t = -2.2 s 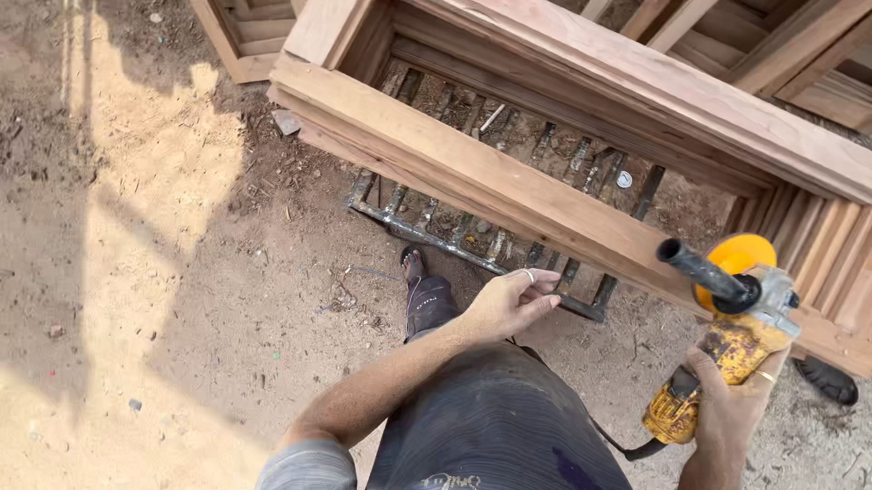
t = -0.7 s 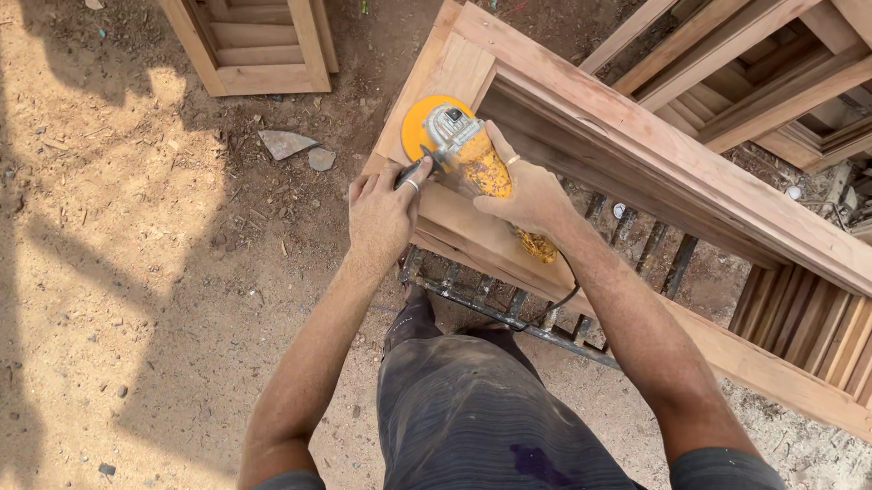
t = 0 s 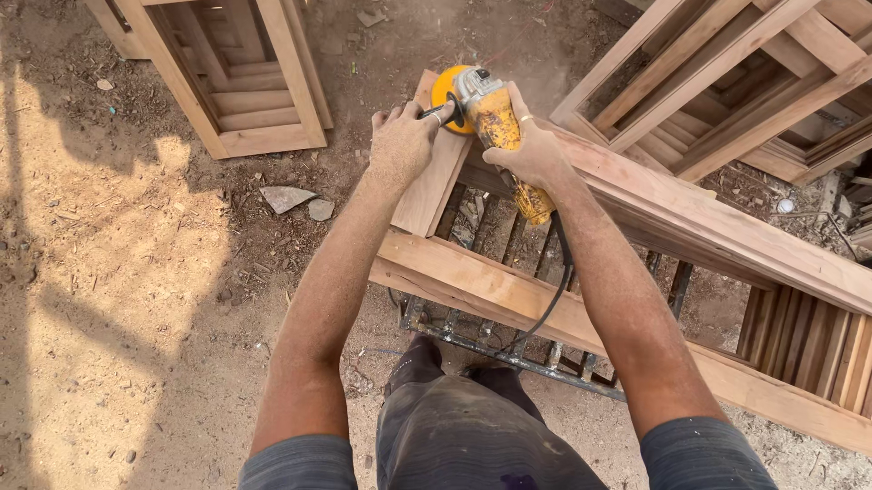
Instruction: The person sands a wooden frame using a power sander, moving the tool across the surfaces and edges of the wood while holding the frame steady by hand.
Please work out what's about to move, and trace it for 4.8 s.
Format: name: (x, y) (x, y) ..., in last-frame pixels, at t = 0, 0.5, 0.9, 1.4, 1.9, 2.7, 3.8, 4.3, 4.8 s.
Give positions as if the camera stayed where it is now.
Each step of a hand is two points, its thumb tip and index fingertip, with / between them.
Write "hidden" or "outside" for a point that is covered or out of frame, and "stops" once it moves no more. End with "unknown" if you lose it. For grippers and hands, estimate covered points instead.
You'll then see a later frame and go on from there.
yellow power sander with black side handle: (495, 128) (556, 158) (602, 171) (494, 114) (439, 165) (404, 247) (428, 286) (396, 241) (405, 287)
left hand: (427, 128)/(449, 107) (489, 160)/(516, 134) (542, 153)/(570, 141) (431, 114)/(449, 95) (379, 185)/(394, 162) (347, 291)/(354, 253) (363, 314)/(380, 281) (334, 273)/(344, 241) (346, 320)/(359, 284)
right hand: (495, 161)/(523, 83) (547, 190)/(587, 116) (587, 197)/(639, 137) (491, 145)/(517, 64) (446, 200)/(455, 117) (417, 287)/(417, 202) (427, 286)/(447, 239) (389, 238)/(406, 194) (397, 287)/(417, 237)

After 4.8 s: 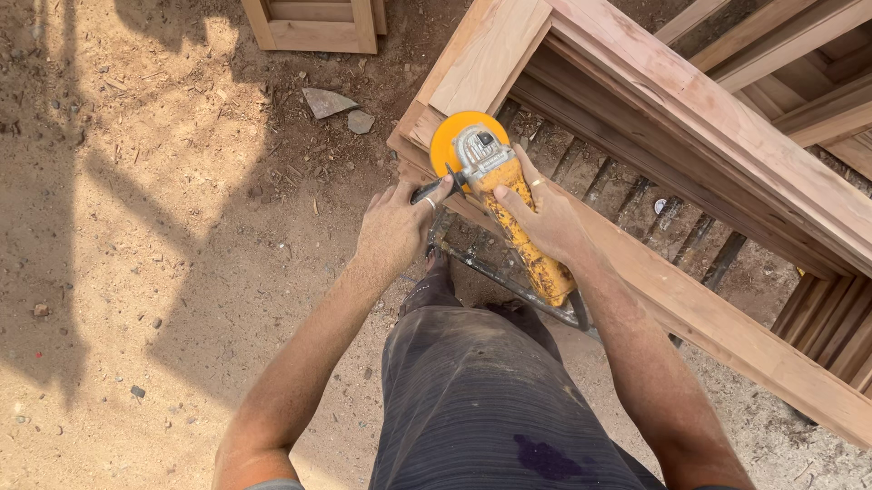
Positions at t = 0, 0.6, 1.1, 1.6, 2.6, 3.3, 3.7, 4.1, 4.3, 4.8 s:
yellow power sander with black side handle: (500, 192) (488, 215) (467, 119) (536, 52) (680, 156) (752, 216) (791, 261) (800, 260) (752, 217) (622, 135)
left hand: (429, 216)/(451, 181) (415, 233)/(442, 197) (397, 125)/(417, 96) (461, 30)/(490, 10) (621, 103)/(656, 100) (680, 171)/(732, 162) (727, 211)/(771, 207) (770, 207)/(793, 208) (703, 171)/(735, 164) (554, 100)/(601, 78)
right hand: (497, 188)/(521, 142) (490, 217)/(517, 176) (467, 111)/(493, 82) (538, 24)/(571, 4) (703, 134)/(726, 130) (783, 197)/(801, 194) (828, 239)/(839, 237) (842, 237)/(846, 231) (786, 194)/(797, 189) (642, 110)/(666, 109)

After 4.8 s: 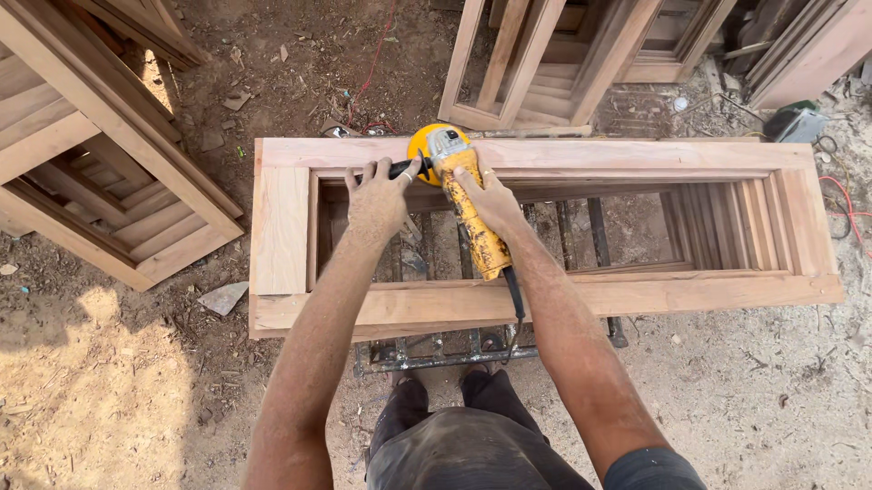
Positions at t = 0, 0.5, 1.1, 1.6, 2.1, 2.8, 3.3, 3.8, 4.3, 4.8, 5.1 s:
yellow power sander with black side handle: (463, 189) (399, 191) (634, 221) (506, 184) (321, 186) (274, 308) (338, 362) (464, 379) (566, 368) (697, 368) (691, 378)
left hand: (395, 198)/(417, 160) (338, 204)/(350, 170) (581, 196)/(604, 179) (453, 170)/(468, 153) (263, 207)/(275, 178) (220, 356)/(221, 321) (275, 405)/(287, 361) (393, 401)/(417, 363) (501, 384)/(522, 346) (636, 345)/(671, 328) (623, 354)/(657, 334)
right hand: (457, 171)/(481, 148) (390, 171)/(413, 143) (646, 192)/(652, 179) (497, 163)/(496, 147) (294, 168)/(305, 144) (260, 307)/(276, 261) (329, 365)/(355, 315) (468, 386)/(493, 341) (570, 370)/(590, 334) (715, 365)/(710, 343) (706, 373)/(702, 349)

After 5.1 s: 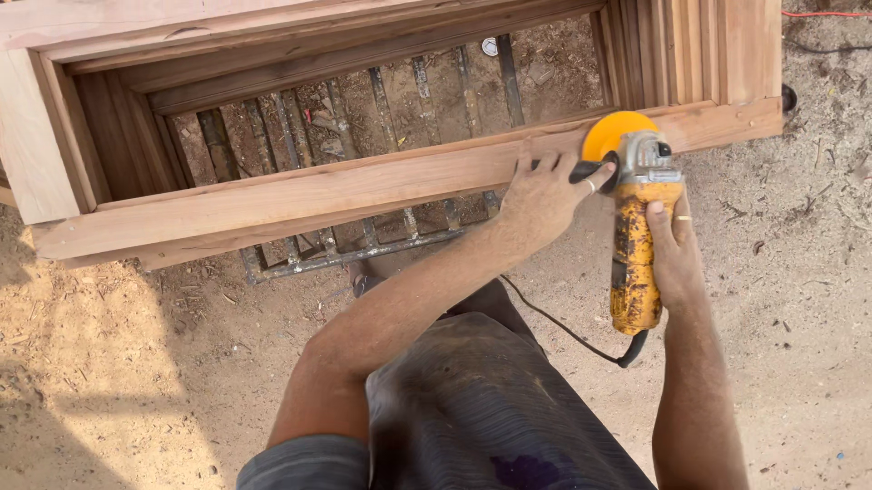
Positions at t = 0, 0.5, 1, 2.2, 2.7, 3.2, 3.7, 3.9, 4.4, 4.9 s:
yellow power sander with black side handle: (642, 211) (511, 212) (374, 220) (246, 231) (349, 218) (440, 197) (624, 201) (660, 225) (722, 254) (706, 281)
left hand: (570, 197)/(608, 168) (431, 225)/(464, 183) (303, 246)/(320, 203) (190, 271)/(191, 227) (282, 245)/(293, 202) (362, 222)/(381, 179) (545, 195)/(585, 166) (587, 206)/(629, 183) (633, 241)/(690, 221) (632, 259)/(683, 240)
right hand: (656, 201)/(658, 178) (517, 211)/(544, 174) (372, 219)/(404, 173) (224, 233)/(262, 180) (343, 216)/(376, 172) (437, 198)/(467, 157) (633, 196)/(652, 170) (670, 224)/(686, 203) (731, 254)/(744, 235) (710, 285)/(727, 267)

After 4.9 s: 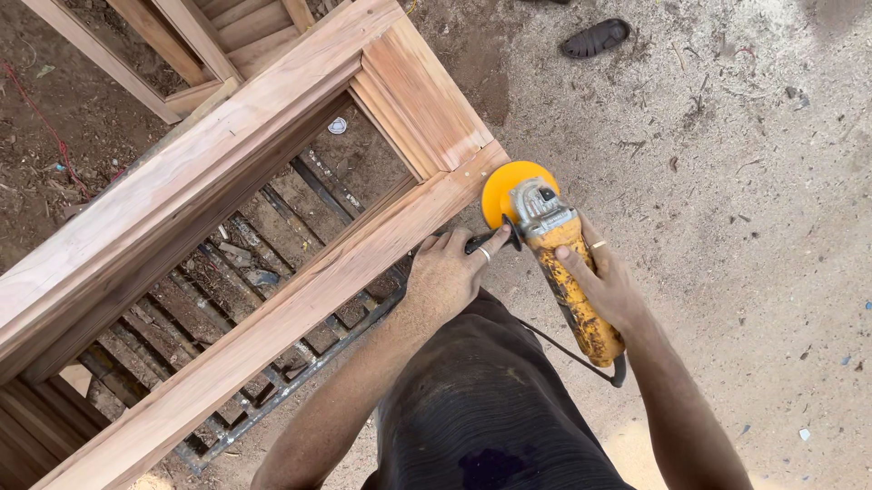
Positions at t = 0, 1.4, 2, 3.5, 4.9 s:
yellow power sander with black side handle: (557, 250) (462, 170) (347, 91) (454, 107) (457, 106)
left hand: (481, 267)/(509, 230) (390, 190)/(412, 152) (288, 121)/(288, 79) (382, 109)/(409, 73) (377, 97)/(414, 73)
right hand: (560, 253)/(583, 218) (461, 172)/(490, 139) (331, 77)/(360, 36) (446, 88)/(477, 64) (453, 88)/(487, 63)

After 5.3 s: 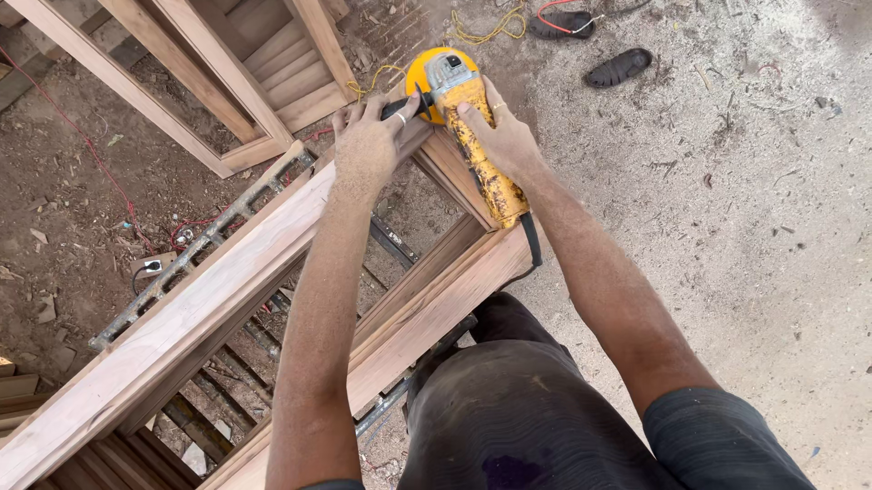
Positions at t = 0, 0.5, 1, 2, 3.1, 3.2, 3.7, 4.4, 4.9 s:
yellow power sander with black side handle: (467, 122) (524, 154) (579, 210) (595, 240) (574, 227) (588, 237) (663, 307) (489, 115) (535, 145)
left hand: (399, 134)/(418, 98) (444, 154)/(476, 121) (500, 211)/(529, 179) (523, 238)/(556, 211) (496, 231)/(527, 198) (513, 239)/(541, 209) (580, 293)/(621, 266) (424, 115)/(444, 83) (456, 136)/(489, 110)
right hand: (461, 107)/(489, 74) (519, 139)/(547, 107) (583, 201)/(606, 172) (599, 230)/(623, 204) (576, 219)/(597, 191) (591, 230)/(612, 202) (668, 296)/(686, 274) (484, 98)/(515, 66) (534, 130)/(566, 104)

